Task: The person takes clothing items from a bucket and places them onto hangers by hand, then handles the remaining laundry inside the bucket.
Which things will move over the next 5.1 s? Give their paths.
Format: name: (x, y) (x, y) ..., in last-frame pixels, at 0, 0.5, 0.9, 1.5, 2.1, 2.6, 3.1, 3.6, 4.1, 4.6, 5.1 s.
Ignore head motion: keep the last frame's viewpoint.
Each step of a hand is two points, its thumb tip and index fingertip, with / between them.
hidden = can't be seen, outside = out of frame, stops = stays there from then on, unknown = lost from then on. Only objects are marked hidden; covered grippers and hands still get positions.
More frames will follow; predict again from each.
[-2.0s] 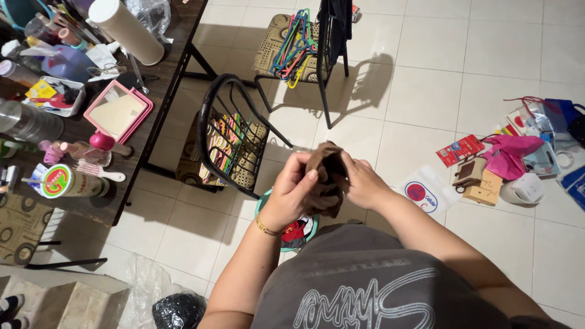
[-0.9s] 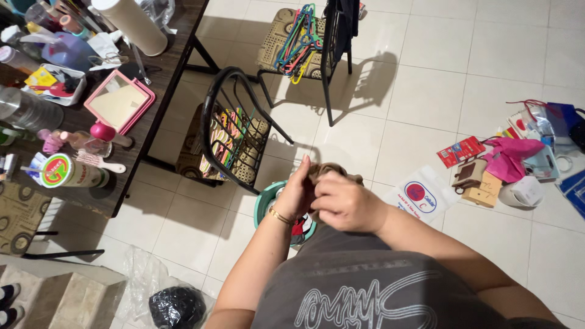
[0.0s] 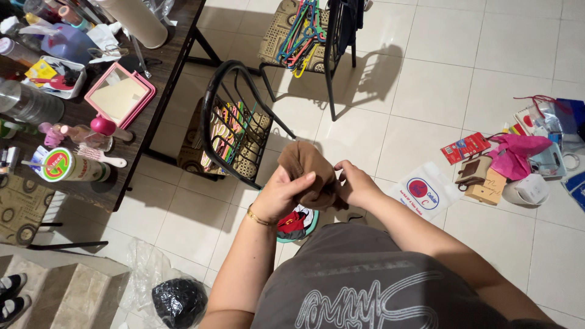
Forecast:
brown long-sleeved top: (311, 174) (310, 175) (315, 173) (318, 170) (306, 177) (300, 170) (295, 178) (304, 184) (309, 197) (318, 174) (314, 126)
left hand: (314, 172)/(318, 157) (279, 176)/(282, 150) (279, 175)/(284, 153) (315, 186)/(322, 157) (292, 182)/(298, 159) (274, 178)/(272, 153) (291, 189)/(298, 149) (296, 191)/(302, 175) (278, 184)/(275, 176) (270, 169)/(274, 155) (265, 111)/(276, 112)
right hand: (333, 187)/(337, 168) (366, 160)/(361, 155) (371, 147)/(374, 143) (309, 175)/(298, 173) (331, 158)/(316, 159) (398, 122)/(402, 120) (307, 180)/(302, 159) (312, 173)/(314, 165) (317, 180)/(320, 171) (352, 125)/(361, 116) (351, 87)/(356, 81)

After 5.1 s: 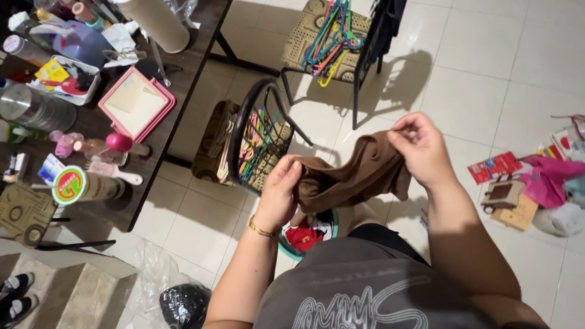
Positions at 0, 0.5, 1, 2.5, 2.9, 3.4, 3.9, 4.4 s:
brown long-sleeved top: (350, 178) (331, 114) (323, 95) (311, 96) (311, 101) (299, 113) (298, 118) (307, 129)
blue plastic hanger: (330, 39) (330, 39) (330, 39) (327, 50) (301, 39) (309, 55) (377, 75) (382, 88)
left hand: (297, 163)/(309, 162) (323, 117)/(328, 124) (315, 105)/(321, 108) (309, 107)/(315, 111) (297, 105)/(304, 106) (276, 104)/(282, 100) (271, 97)/(280, 95) (286, 103)/(293, 106)
right hand: (392, 134)/(398, 128) (344, 100)/(345, 103) (323, 86)/(322, 89) (319, 80)/(319, 80) (311, 80)/(310, 78) (350, 79)/(347, 76) (422, 67)/(427, 67) (431, 75)/(437, 73)

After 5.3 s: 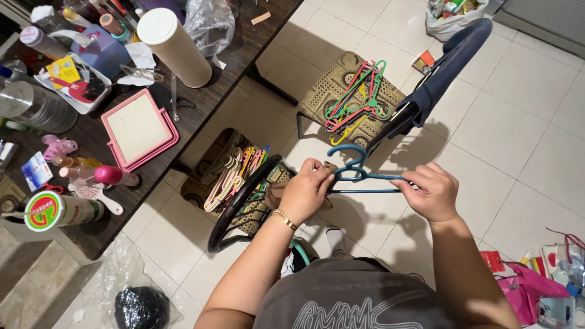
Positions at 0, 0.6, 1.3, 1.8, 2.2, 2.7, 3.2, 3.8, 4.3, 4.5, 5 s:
brown long-sleeved top: (306, 190) (335, 198) (323, 215) (325, 204) (330, 216) (338, 232) (345, 233) (347, 231) (352, 236) stops
blue plastic hanger: (349, 180) (361, 182) (356, 182) (311, 179) (327, 190) (338, 204) (363, 211) (365, 208) (352, 209) (345, 206) (336, 214)
left hand: (332, 179)/(332, 175) (345, 184)/(343, 179) (331, 182)/(327, 177) (289, 183)/(284, 178) (310, 193)/(301, 188) (307, 194)/(304, 191) (282, 208)/(287, 193) (300, 212)/(295, 206) (307, 216)/(299, 208) (300, 214)/(292, 208) (289, 222)/(285, 215)
right hand: (394, 181)/(404, 180) (401, 181)/(412, 178) (341, 221)/(338, 207) (414, 192)/(411, 188) (402, 208)/(396, 205) (363, 212)/(378, 195) (386, 212)/(403, 211) (391, 210)/(410, 210) (397, 214)/(410, 216) (422, 210)/(436, 215) (434, 213)/(423, 217)

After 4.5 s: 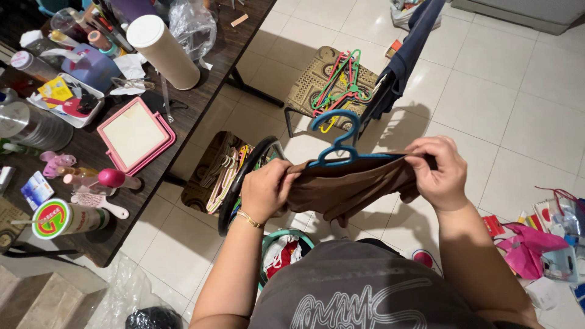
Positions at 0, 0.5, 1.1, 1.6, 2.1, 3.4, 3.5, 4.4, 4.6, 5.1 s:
brown long-sleeved top: (349, 186) (349, 190) (351, 198) (350, 203) (367, 199) (374, 201) (377, 200) (322, 166) (335, 169) (357, 159)
blue plastic hanger: (337, 159) (331, 171) (329, 175) (348, 178) (367, 176) (380, 174) (378, 170) (335, 154) (333, 143) (351, 158)
left hand: (297, 174)/(290, 169) (288, 181)/(284, 174) (286, 187)/(281, 180) (304, 187)/(298, 180) (298, 187)/(296, 180) (290, 178)/(293, 164) (311, 181)/(316, 172) (362, 167)/(328, 133) (344, 164)/(337, 126) (335, 176)/(354, 146)
right hand: (408, 151)/(419, 151) (420, 157)/(411, 165) (421, 172)/(420, 172) (411, 187)/(413, 167) (428, 185)/(431, 179) (444, 189)/(453, 181) (439, 186)/(448, 180) (374, 204)/(378, 193) (343, 228)/(345, 206) (393, 163)/(400, 140)

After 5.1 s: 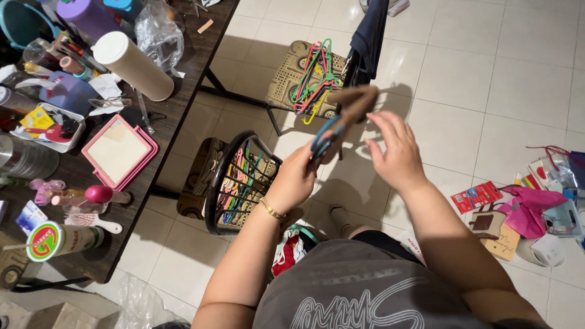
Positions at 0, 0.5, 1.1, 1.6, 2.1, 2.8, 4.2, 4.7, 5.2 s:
brown long-sleeved top: (331, 142) (356, 182) (379, 168) (420, 117) (451, 81) (487, 58) (403, 48) (452, 61) (412, 40)
blue plastic hanger: (324, 142) (336, 159) (394, 125) (458, 37) (468, 5) outside (336, 8) outside (345, 0)
left hand: (313, 162)/(324, 129) (310, 176)/(310, 151) (328, 158)/(314, 156) (373, 101)/(356, 100) (394, 63)/(384, 59) (413, 44)/(403, 44) (338, 70)/(339, 70) (374, 47)/(380, 51) (345, 56)/(352, 48)
right hand: (368, 141)/(371, 118) (392, 153)/(390, 144) (445, 130)/(449, 124) (481, 77)/(512, 48) (502, 57)/(508, 48) (549, 6)/(540, 10) outside outside outside

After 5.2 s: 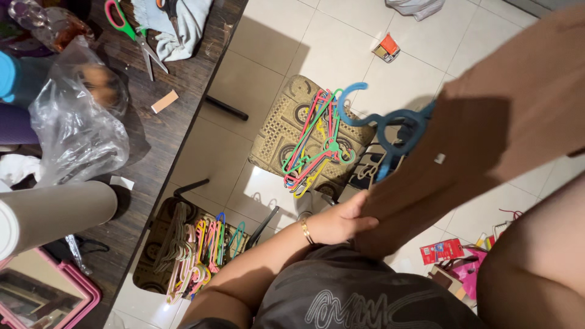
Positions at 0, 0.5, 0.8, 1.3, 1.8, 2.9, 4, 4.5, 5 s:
brown long-sleeved top: (475, 137) (426, 150) (430, 158) (444, 139) (409, 164) (400, 165) (400, 165) (400, 165) hidden
blue plastic hanger: (402, 133) (356, 140) (371, 146) (354, 126) (340, 147) (359, 164) hidden hidden hidden
left hand: (378, 224)/(390, 195) (361, 201)/(371, 183) (370, 189)/(382, 185) (344, 202)/(356, 185) (347, 207)/(349, 203) (299, 173)/(298, 172) (310, 311)/(310, 306) outside outside
right hand: (551, 66)/(570, 59) (448, 62)/(462, 57) (462, 69)/(476, 66) (520, 41)/(522, 44) (419, 74)/(429, 64) (446, 165)/(441, 155) outside outside outside

